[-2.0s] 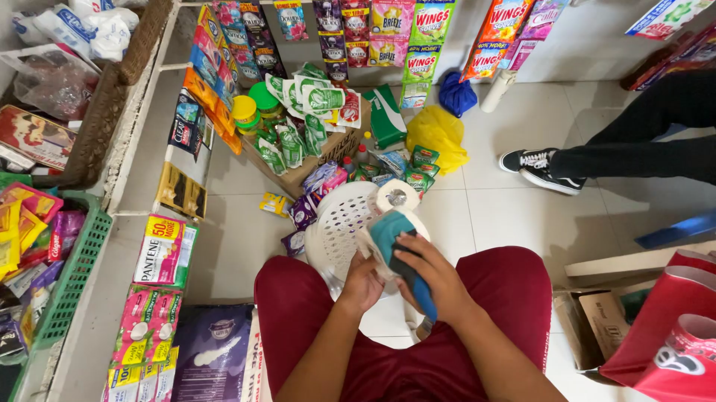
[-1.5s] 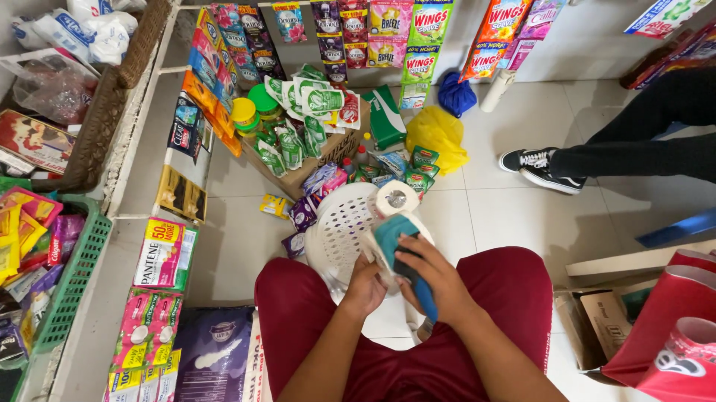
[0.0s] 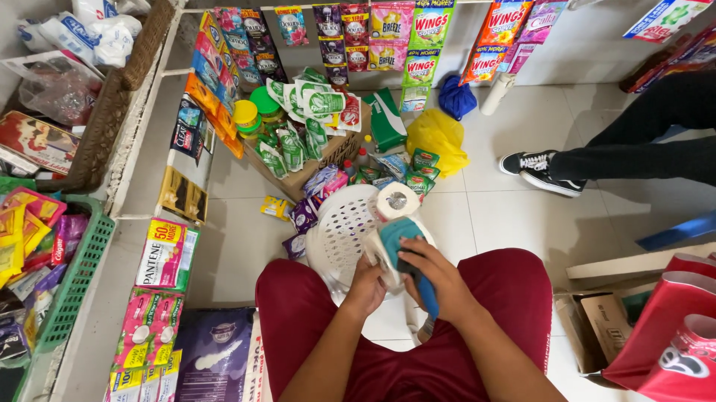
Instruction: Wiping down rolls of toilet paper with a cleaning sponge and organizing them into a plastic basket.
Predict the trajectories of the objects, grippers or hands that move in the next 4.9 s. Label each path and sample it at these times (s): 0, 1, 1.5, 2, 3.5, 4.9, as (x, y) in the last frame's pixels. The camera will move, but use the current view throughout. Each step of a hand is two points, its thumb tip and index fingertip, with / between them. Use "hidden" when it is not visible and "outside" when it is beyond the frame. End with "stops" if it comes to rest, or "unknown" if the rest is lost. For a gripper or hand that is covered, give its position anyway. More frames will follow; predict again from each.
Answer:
wrapped toilet paper roll with blue label: (388, 250) (387, 244) (387, 247) (383, 242) (352, 201) (361, 224)
blue and teal cleaning sponge cloth: (407, 254) (404, 253) (408, 247) (402, 248) (373, 207) (387, 219)
left hand: (388, 266)/(383, 244) (383, 261)/(377, 239) (384, 261)/(382, 242) (372, 257)/(377, 241) (341, 219)/(354, 221) (362, 243)/(357, 218)
right hand: (405, 271)/(400, 251) (402, 277)/(396, 259) (403, 270)/(399, 246) (399, 272)/(393, 250) (366, 239)/(368, 202) (376, 245)/(375, 213)

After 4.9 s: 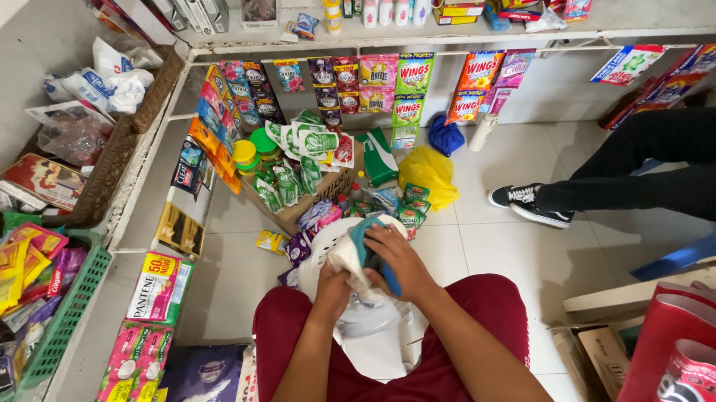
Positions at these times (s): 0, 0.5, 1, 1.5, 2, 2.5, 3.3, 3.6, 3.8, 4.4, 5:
left hand: (352, 273)/(347, 249) (350, 276)/(345, 248) (348, 264)/(336, 247) (333, 249)/(337, 239) (345, 255)/(341, 242) (342, 252)/(340, 242) (347, 259)/(343, 243) (351, 260)/(342, 243) (352, 261)/(343, 243) (354, 262)/(345, 244) (356, 265)/(347, 245)
right hand: (361, 272)/(360, 243) (362, 275)/(361, 245) (365, 273)/(363, 245) (363, 275)/(361, 249) (361, 276)/(359, 249) (370, 263)/(372, 234) (361, 275)/(362, 244) (357, 280)/(356, 250) (366, 271)/(368, 240) (365, 274)/(364, 247) (362, 277)/(360, 250)

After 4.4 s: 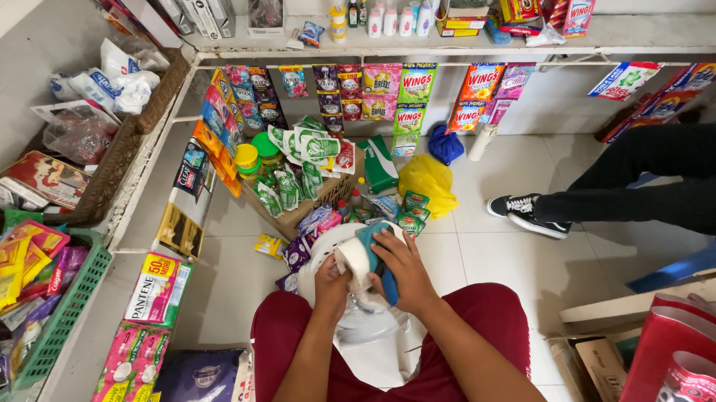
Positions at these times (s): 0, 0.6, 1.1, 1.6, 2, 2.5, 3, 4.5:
blue and teal cleaning sponge cloth: (378, 252) (370, 258) (369, 258) (367, 263) (370, 263) (364, 265) (380, 251) (371, 253)
left hand: (352, 268)/(344, 249) (355, 270)/(346, 250) (355, 272)/(347, 250) (358, 274)/(350, 251) (359, 276)/(352, 253) (354, 275)/(342, 249) (350, 263)/(346, 249) (370, 280)/(343, 247)
right hand: (364, 279)/(363, 252) (361, 282)/(360, 255) (362, 282)/(361, 257) (357, 285)/(357, 261) (361, 283)/(360, 260) (356, 289)/(355, 265) (362, 277)/(376, 234) (361, 279)/(365, 245)

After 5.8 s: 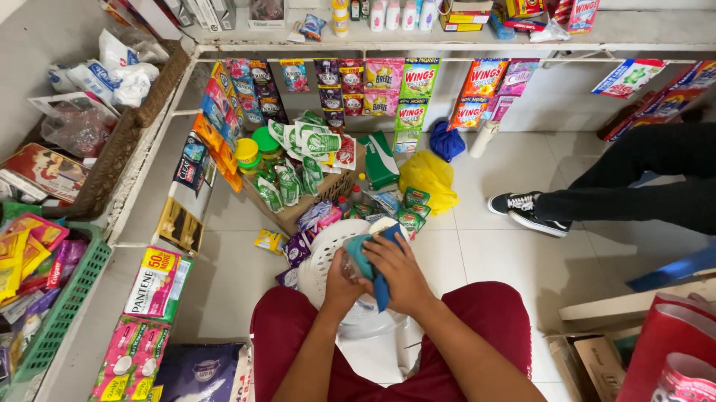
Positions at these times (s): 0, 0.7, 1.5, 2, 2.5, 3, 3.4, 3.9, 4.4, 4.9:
wrapped toilet paper roll with blue label: (354, 262) (361, 260) (356, 262) (370, 249) (369, 247) (364, 248) (359, 268) (360, 264) (368, 249) (374, 251)
blue and teal cleaning sponge cloth: (370, 257) (382, 255) (375, 256) (406, 237) (405, 241) (404, 239) (363, 264) (367, 260) (407, 233) (413, 248)
left hand: (377, 284)/(353, 247) (379, 280)/(356, 245) (377, 281)/(354, 246) (367, 270)/(348, 241) (366, 265)/(349, 247) (370, 268)/(355, 249) (377, 276)/(351, 242) (377, 274)/(366, 257) (378, 272)/(365, 259) (382, 278)/(371, 260)
right hand: (359, 280)/(362, 251) (374, 266)/(377, 244) (367, 271)/(369, 250) (397, 244)/(399, 233) (382, 252)/(398, 238) (385, 249)/(397, 237) (355, 296)/(357, 259) (361, 293)/(363, 253) (400, 241)/(405, 233) (399, 238)/(400, 243)

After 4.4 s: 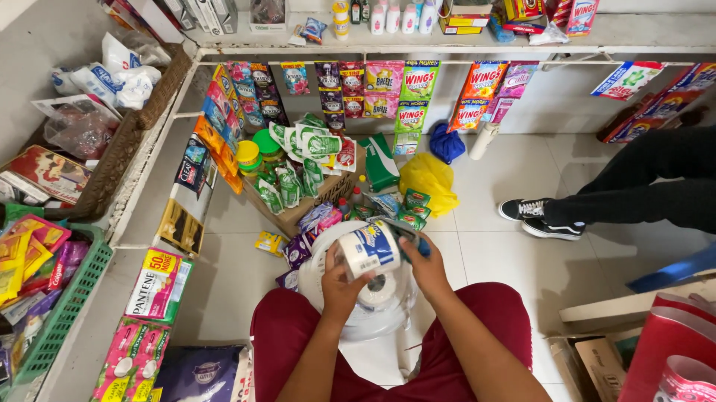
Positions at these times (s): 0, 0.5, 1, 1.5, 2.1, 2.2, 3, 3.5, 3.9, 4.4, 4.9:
wrapped toilet paper roll with blue label: (368, 250) (374, 253) (378, 253) (377, 249) (377, 251) (379, 249) (380, 248) (379, 247) (382, 245) (385, 243) (373, 248)
blue and teal cleaning sponge cloth: (407, 234) (413, 249) (417, 248) (415, 246) (415, 246) (417, 247) (421, 247) (420, 247) (423, 246) (426, 244) (412, 240)
left hand: (378, 274)/(365, 261) (381, 280)/(370, 262) (384, 283)/(371, 259) (379, 280)/(351, 243) (375, 277)/(348, 242) (374, 275)/(348, 242) (356, 261)/(354, 253) (367, 267)/(362, 253) (358, 266)/(353, 248) (356, 263)/(351, 247) (371, 270)/(345, 237)
right hand: (399, 242)/(405, 235) (399, 239)/(400, 244) (389, 246)/(398, 241) (386, 246)/(398, 237) (386, 250)/(398, 238) (388, 249)/(400, 237) (389, 247)/(401, 236) (390, 246)/(400, 235) (393, 244)/(402, 234) stops

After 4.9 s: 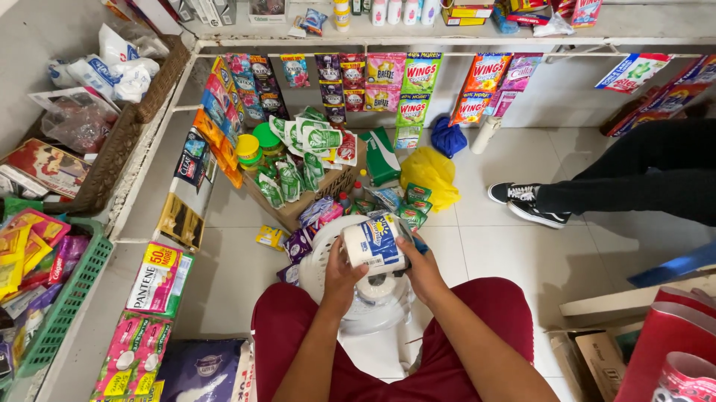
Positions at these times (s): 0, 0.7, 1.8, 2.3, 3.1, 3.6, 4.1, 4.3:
wrapped toilet paper roll with blue label: (374, 245) (358, 256) (358, 247) (360, 247) (361, 247) (296, 236) (281, 290) (142, 309)
blue and teal cleaning sponge cloth: (413, 237) (373, 255) (381, 242) (390, 240) (390, 243) (367, 252) hidden hidden
left hand: (371, 266)/(345, 234) (372, 272)/(346, 239) (361, 261)/(337, 235) (357, 261)/(336, 235) (365, 262)/(336, 234) (299, 251)/(268, 237) (277, 315)/(229, 271) (131, 388)/(28, 356)
right hand: (397, 239)/(400, 229) (365, 291)/(368, 245) (387, 253)/(393, 230) (398, 245)/(396, 236) (392, 250)/(391, 242) (371, 267)/(374, 245) (324, 314)/(309, 265) (230, 316)/(197, 258)

